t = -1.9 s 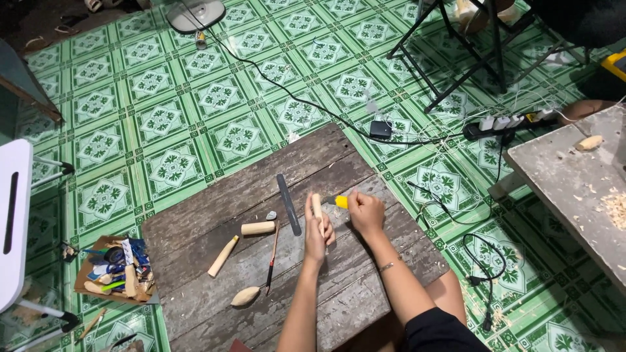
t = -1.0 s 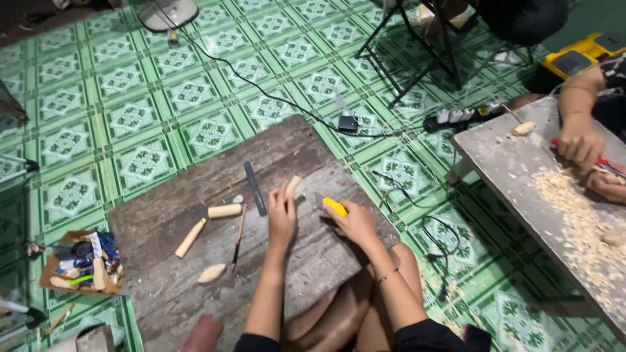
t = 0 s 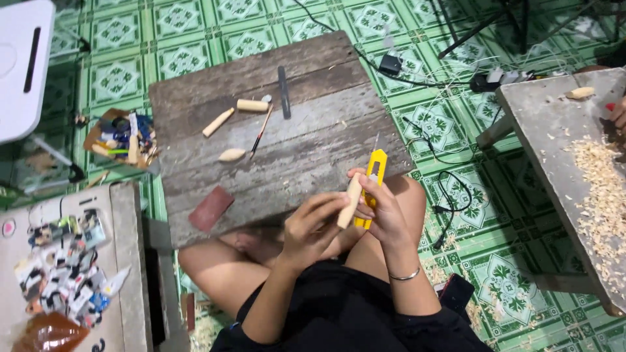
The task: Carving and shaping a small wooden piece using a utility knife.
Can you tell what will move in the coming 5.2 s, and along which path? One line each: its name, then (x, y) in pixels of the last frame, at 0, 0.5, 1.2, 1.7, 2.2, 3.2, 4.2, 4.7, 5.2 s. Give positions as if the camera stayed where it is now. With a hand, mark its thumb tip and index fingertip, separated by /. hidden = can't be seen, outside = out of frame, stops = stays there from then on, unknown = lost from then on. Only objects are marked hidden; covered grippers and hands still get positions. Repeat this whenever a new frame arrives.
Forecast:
tapered light wooden piece: (349, 201) (348, 250) (351, 242) (332, 222) (338, 223) (345, 225) (336, 225) (336, 226) (329, 242)
yellow utility knife: (372, 184) (372, 221) (397, 214) (355, 245) (358, 245) (365, 242) (354, 249) (355, 250) (452, 183)
left hand: (349, 217)/(348, 203) (351, 253)/(356, 253) (339, 241)/(354, 222) (315, 226)/(329, 200) (319, 226)/(337, 204) (327, 226)/(347, 207) (320, 223)/(340, 207) (319, 226)/(340, 208) (312, 241)/(326, 242)
right hand: (362, 178)/(348, 173) (396, 211)/(353, 197) (365, 223)/(361, 195) (358, 230)/(375, 253) (368, 229)/(371, 248) (382, 225)/(378, 246) (353, 256)/(353, 233) (353, 256)/(355, 233) (447, 189)/(455, 170)

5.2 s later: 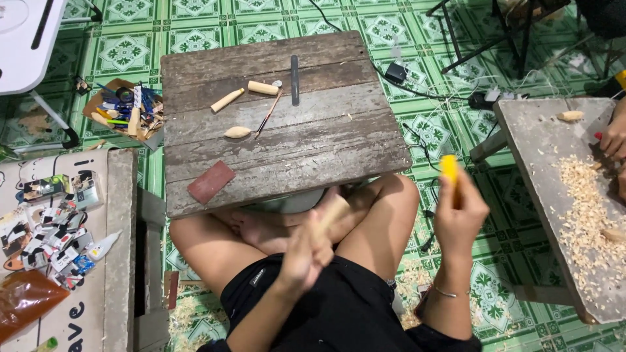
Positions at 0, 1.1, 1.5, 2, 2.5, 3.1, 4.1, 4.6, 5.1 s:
tapered light wooden piece: (328, 219) (340, 229) (337, 235) (341, 233) (343, 232) (347, 238) (340, 224) (364, 216) (353, 214)
yellow utility knife: (450, 174) (372, 226) (374, 237) (363, 246) (376, 231) (398, 209) (369, 187) (394, 202) (405, 204)
left hand: (311, 217)/(324, 219) (327, 222)/(351, 208) (323, 225)/(348, 208) (326, 227)/(348, 210) (333, 225)/(354, 213) (331, 236)/(341, 210) (339, 243)/(340, 227) (347, 245)/(338, 209) (321, 225)/(320, 212)
right hand: (445, 179)/(453, 163) (368, 231)/(372, 217) (371, 244)/(373, 233) (358, 252)/(359, 227) (370, 235)/(373, 214) (386, 225)/(372, 196) (388, 175)/(344, 180) (389, 208)/(364, 187) (379, 210)/(371, 197)

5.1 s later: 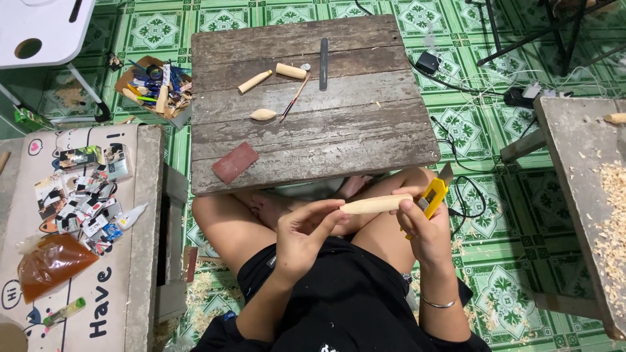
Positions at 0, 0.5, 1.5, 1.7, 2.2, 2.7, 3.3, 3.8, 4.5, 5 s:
tapered light wooden piece: (376, 204) (353, 214) (347, 216) (341, 217) (346, 219) (350, 222) (354, 223) (360, 229) (340, 215) (348, 214)
yellow utility knife: (431, 198) (393, 228) (393, 227) (387, 233) (369, 245) (368, 253) (368, 258) (377, 258) (400, 237) (370, 236)
left hand: (342, 213)/(342, 199) (357, 221)/(356, 196) (349, 222)/(348, 194) (336, 215)/(346, 193) (339, 207)/(357, 191) (341, 211)/(364, 194) (339, 215)/(366, 196) (345, 221)/(373, 199) (327, 207)/(350, 182) (335, 207)/(355, 188)
right hand: (403, 202)/(394, 189) (365, 233)/(365, 219) (406, 219)/(374, 218) (394, 225)/(367, 227) (361, 251)/(360, 237) (354, 257)/(362, 247) (354, 264)/(369, 251) (362, 268)/(378, 249) (389, 244)/(392, 231) (356, 241)/(367, 230)

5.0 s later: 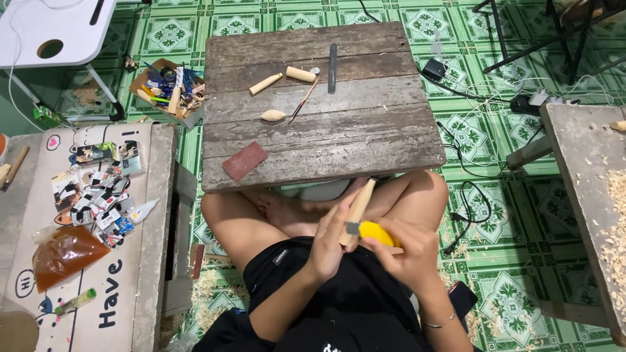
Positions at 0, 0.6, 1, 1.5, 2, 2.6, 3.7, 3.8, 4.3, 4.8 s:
tapered light wooden piece: (356, 212) (355, 212) (371, 242) (359, 215) (360, 218) (366, 223) (365, 225) stops
yellow utility knife: (378, 234) (372, 239) (451, 194) (378, 240) (381, 236) (385, 251) (390, 257) (392, 255) stops
left hand: (344, 205)/(364, 187) (339, 206)/(362, 184) (341, 207)/(363, 190) (344, 208)/(366, 194) (344, 211)/(369, 195) (349, 216)/(374, 202) (350, 218)/(382, 201) (354, 222)/(381, 205) stops
right hand: (364, 239)/(374, 228) (358, 243)/(371, 230) (441, 191)/(457, 189) (365, 246)/(373, 231) (368, 240)/(383, 230) (370, 255)/(381, 244) (374, 260)/(385, 248) (377, 259)/(388, 246) (375, 261)/(387, 242) (373, 261)/(386, 240)

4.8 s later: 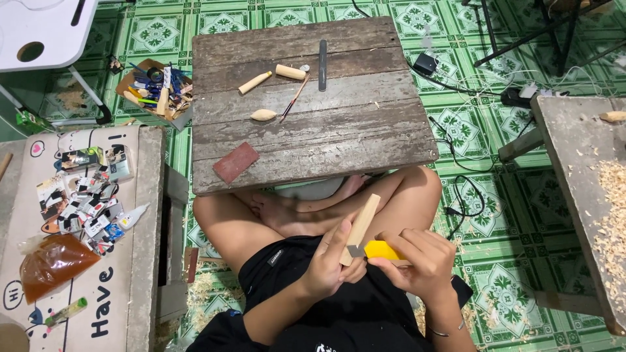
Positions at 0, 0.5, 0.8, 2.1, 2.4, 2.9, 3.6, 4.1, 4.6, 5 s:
tapered light wooden piece: (360, 229) (360, 237) (365, 235) (362, 241) (356, 232) (356, 236) (352, 234) (364, 254) (364, 252) (371, 240)
yellow utility knife: (383, 251) (415, 239) (387, 253) (394, 245) (379, 255) (383, 255) (380, 249) (488, 197) (417, 216) (429, 209)
left hand: (344, 224)/(375, 207) (344, 229)/(372, 211) (352, 228)/(377, 204) (351, 232)/(379, 212) (344, 225)/(374, 207) (345, 227)/(376, 206) (340, 227)/(371, 206) (349, 252)/(372, 239) (359, 241)/(327, 291) (371, 256)/(389, 237)
right hand: (368, 260)/(381, 239) (404, 248)/(411, 232) (371, 260)/(382, 243) (382, 253)/(386, 237) (362, 260)/(374, 244) (366, 261)/(382, 246) (364, 260)/(382, 240) (479, 196)/(479, 182) (390, 224)/(381, 222) (390, 214)/(390, 221)

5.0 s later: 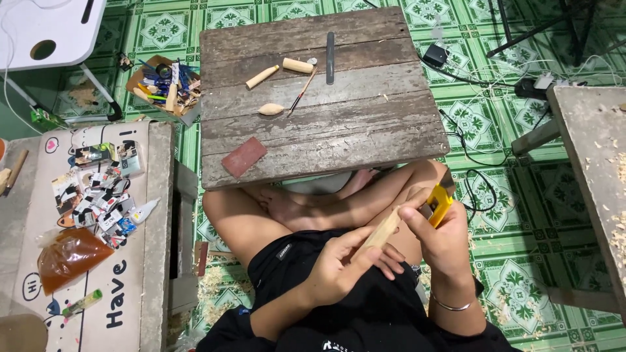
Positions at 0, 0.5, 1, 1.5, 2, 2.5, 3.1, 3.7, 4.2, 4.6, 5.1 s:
tapered light wooden piece: (379, 235) (367, 228) (363, 225) (367, 233) (358, 224) (361, 222) (368, 224) (362, 212) (370, 212) stops
yellow utility knife: (439, 203) (417, 213) (397, 224) (396, 230) (378, 250) (382, 249) (382, 249) (382, 237) (410, 231) (389, 234) (383, 240)
left hand: (379, 250)/(397, 231) (366, 240)/(381, 216) (361, 238)/(369, 209) (352, 226)/(388, 200) (346, 221)/(371, 191) (344, 223)/(372, 198) (355, 224)/(383, 195) (350, 217)/(371, 190) (354, 216)/(376, 192) (355, 220)/(372, 196) (351, 222)/(370, 200)
right hand: (399, 208)/(399, 216) (432, 210)/(401, 210) (409, 213)/(389, 226) (407, 218)/(396, 231) (391, 230)/(399, 250) (399, 227)/(399, 248) (396, 227)/(395, 241) (400, 211)/(407, 241) (429, 209)/(421, 235) (405, 209)/(410, 240) (399, 213)/(402, 241)

